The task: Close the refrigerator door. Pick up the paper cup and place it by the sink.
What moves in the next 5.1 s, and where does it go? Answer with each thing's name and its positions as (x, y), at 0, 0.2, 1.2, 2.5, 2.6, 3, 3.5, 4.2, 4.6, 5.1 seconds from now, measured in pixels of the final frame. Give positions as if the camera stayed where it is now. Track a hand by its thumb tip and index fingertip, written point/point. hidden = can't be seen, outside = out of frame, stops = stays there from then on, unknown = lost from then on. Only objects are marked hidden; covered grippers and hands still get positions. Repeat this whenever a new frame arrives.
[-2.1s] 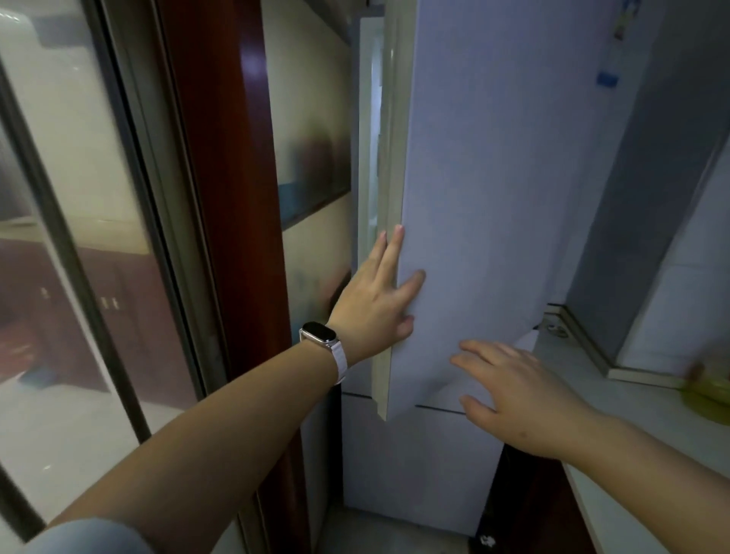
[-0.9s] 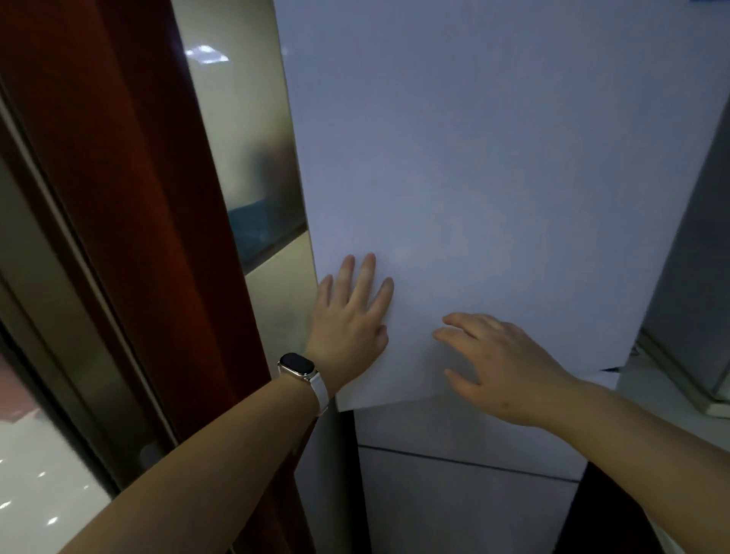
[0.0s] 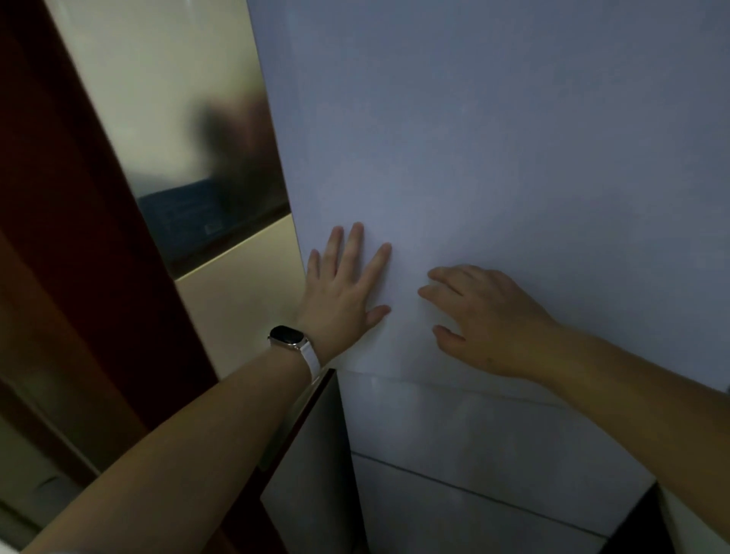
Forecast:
white upper refrigerator door: (502, 183) (517, 173) (466, 214) hidden hidden hidden hidden hidden hidden hidden
left hand: (386, 309)/(378, 243) (387, 303)/(382, 241) (501, 393)/(516, 338) unknown
right hand: (441, 336)/(435, 306) (456, 321)/(449, 288) (559, 422)/(568, 361) unknown

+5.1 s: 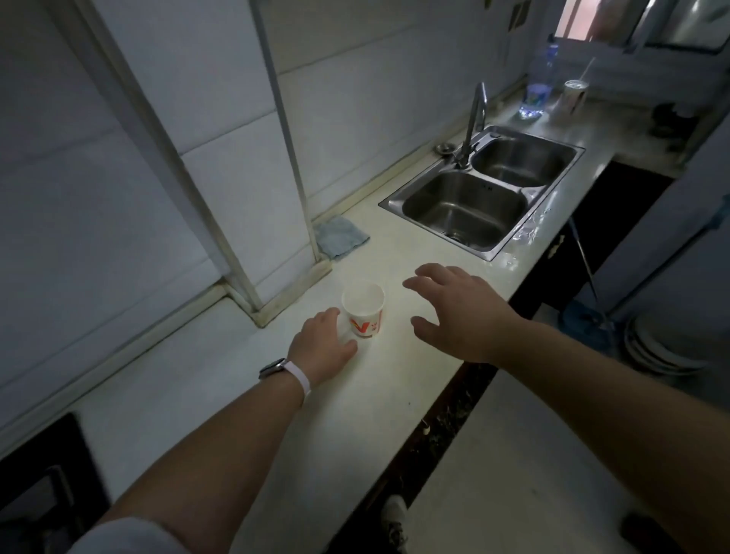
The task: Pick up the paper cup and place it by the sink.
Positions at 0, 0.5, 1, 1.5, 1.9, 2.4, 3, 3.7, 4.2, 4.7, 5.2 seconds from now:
open white paper cup with red logo: (364, 311) (364, 309) (371, 302) (444, 253) (588, 232) (673, 198) (635, 145) (641, 114) (676, 70) (653, 58) (601, 70)
left hand: (356, 339)/(338, 312) (382, 328)/(348, 295) (388, 314)/(362, 288) (466, 266)/(442, 229) (616, 246)/(596, 203) (701, 210)/(684, 167) (655, 149)/(641, 122) (656, 119)/(641, 100) (687, 78)/(676, 58) (665, 65)/(650, 52) (614, 70)/(589, 68)
right hand: (406, 317)/(401, 278) (391, 297)/(387, 266) (404, 294)/(400, 266) (496, 261)/(492, 230) (666, 239)/(660, 210) outside (690, 157)/(690, 140) (697, 110)/(689, 101) outside/(721, 65) (695, 64)/(689, 53) (635, 76)/(630, 68)

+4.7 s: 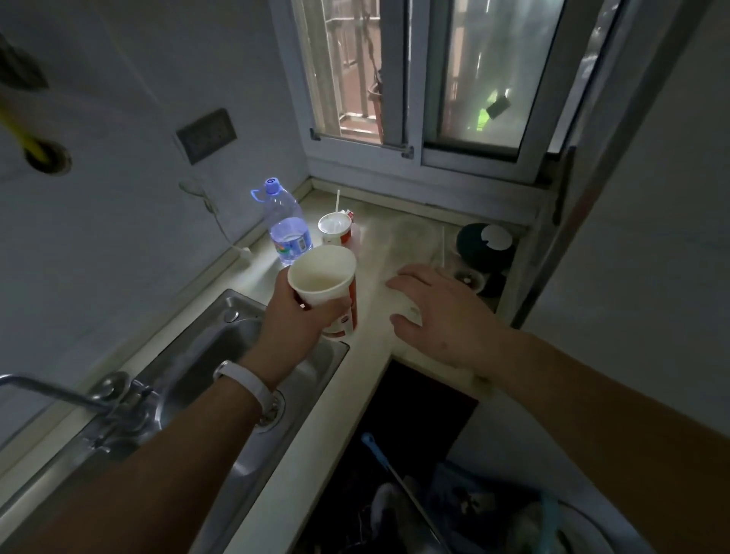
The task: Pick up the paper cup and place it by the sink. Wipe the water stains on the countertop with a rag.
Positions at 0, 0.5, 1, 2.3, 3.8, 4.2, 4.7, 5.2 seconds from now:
open white paper cup with red logo: (326, 289) (306, 250) (305, 251) (289, 251) hidden hidden hidden hidden
left hand: (348, 305)/(322, 271) (322, 256)/(298, 240) (321, 264)/(298, 247) (280, 288)/(248, 265) unknown
right hand: (391, 316)/(389, 277) (354, 266)/(355, 243) (337, 268)/(338, 251) (316, 269)/(310, 246) unknown

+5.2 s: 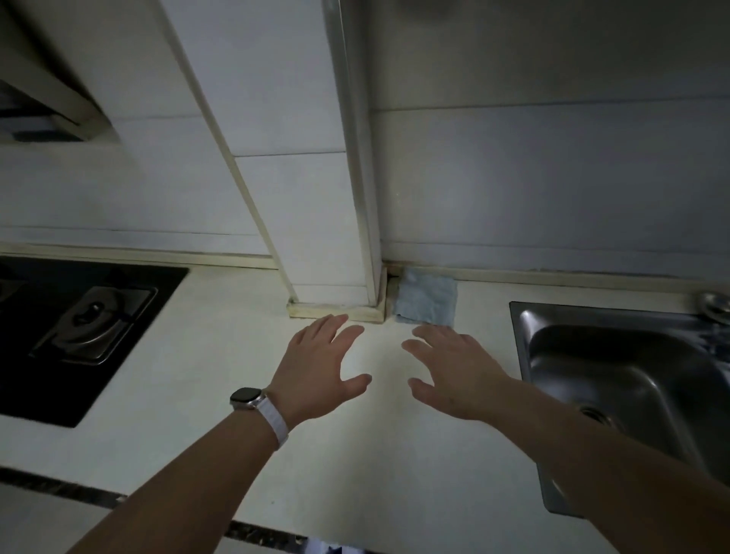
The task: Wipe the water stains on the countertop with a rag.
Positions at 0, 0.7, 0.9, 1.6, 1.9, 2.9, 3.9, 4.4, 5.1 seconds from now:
blue-grey rag: (425, 298) (425, 298) (423, 295) (425, 317) (419, 345) (316, 430) (199, 418) (256, 445) (435, 458)
left hand: (370, 375)/(359, 323) (376, 342)/(375, 314) (374, 345)/(374, 318) (362, 357)/(359, 336) (349, 374)/(344, 354) (245, 422)/(249, 398) (122, 432)/(131, 409) (197, 427)/(207, 404) (333, 418)/(336, 395)
right hand: (407, 375)/(403, 336) (411, 318)/(416, 288) (402, 310)/(405, 282) (398, 320)/(402, 298) (388, 350)/(396, 323) (268, 449)/(288, 412) (139, 445)/(166, 400) (204, 470)/(223, 425) (391, 467)/(405, 427)

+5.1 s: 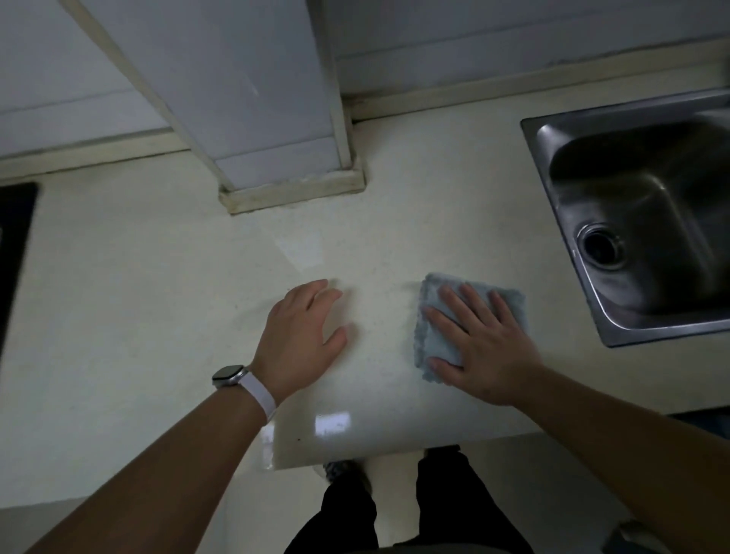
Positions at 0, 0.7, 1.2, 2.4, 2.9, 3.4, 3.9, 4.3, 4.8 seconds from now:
blue-grey rag: (470, 331) (436, 274) (280, 286) (159, 278) (309, 241) (450, 209) (479, 209) (481, 214) (482, 228)
left hand: (343, 328)/(334, 298) (309, 304)/(297, 281) (211, 316)/(204, 293) (112, 315)/(106, 289) (269, 262)/(265, 232) (393, 229)/(380, 213) (431, 235)/(421, 208) (454, 192)/(456, 167) (445, 214)/(444, 209)
right hand: (431, 359)/(431, 309) (399, 308)/(397, 257) (243, 330)/(245, 278) (119, 325)/(118, 278) (269, 273)/(270, 227) (419, 237)/(410, 194) (450, 229)/(440, 191) (488, 200)/(485, 168) (476, 220)/(468, 206)

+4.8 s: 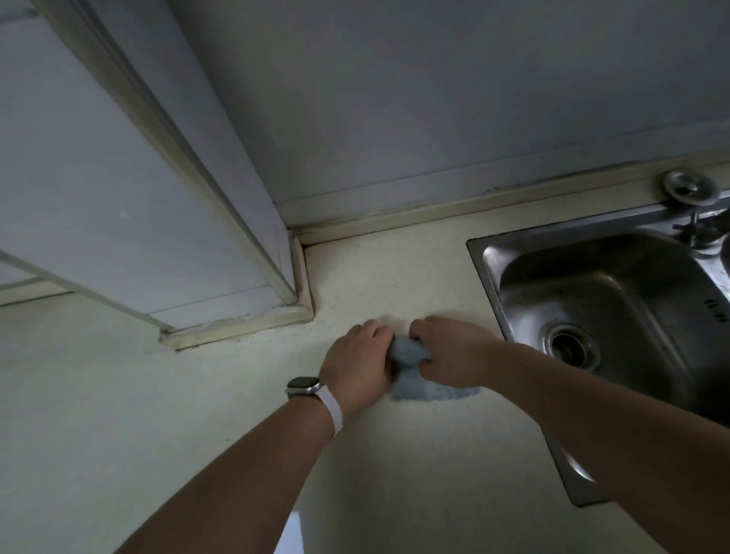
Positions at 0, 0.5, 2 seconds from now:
blue-grey rag: (428, 368) (382, 300) (348, 260)
left hand: (390, 352)/(390, 345) (333, 306)/(354, 288) (329, 343)/(324, 311)
right hand: (420, 360)/(414, 341) (401, 289)/(379, 281) (378, 277)/(366, 245)

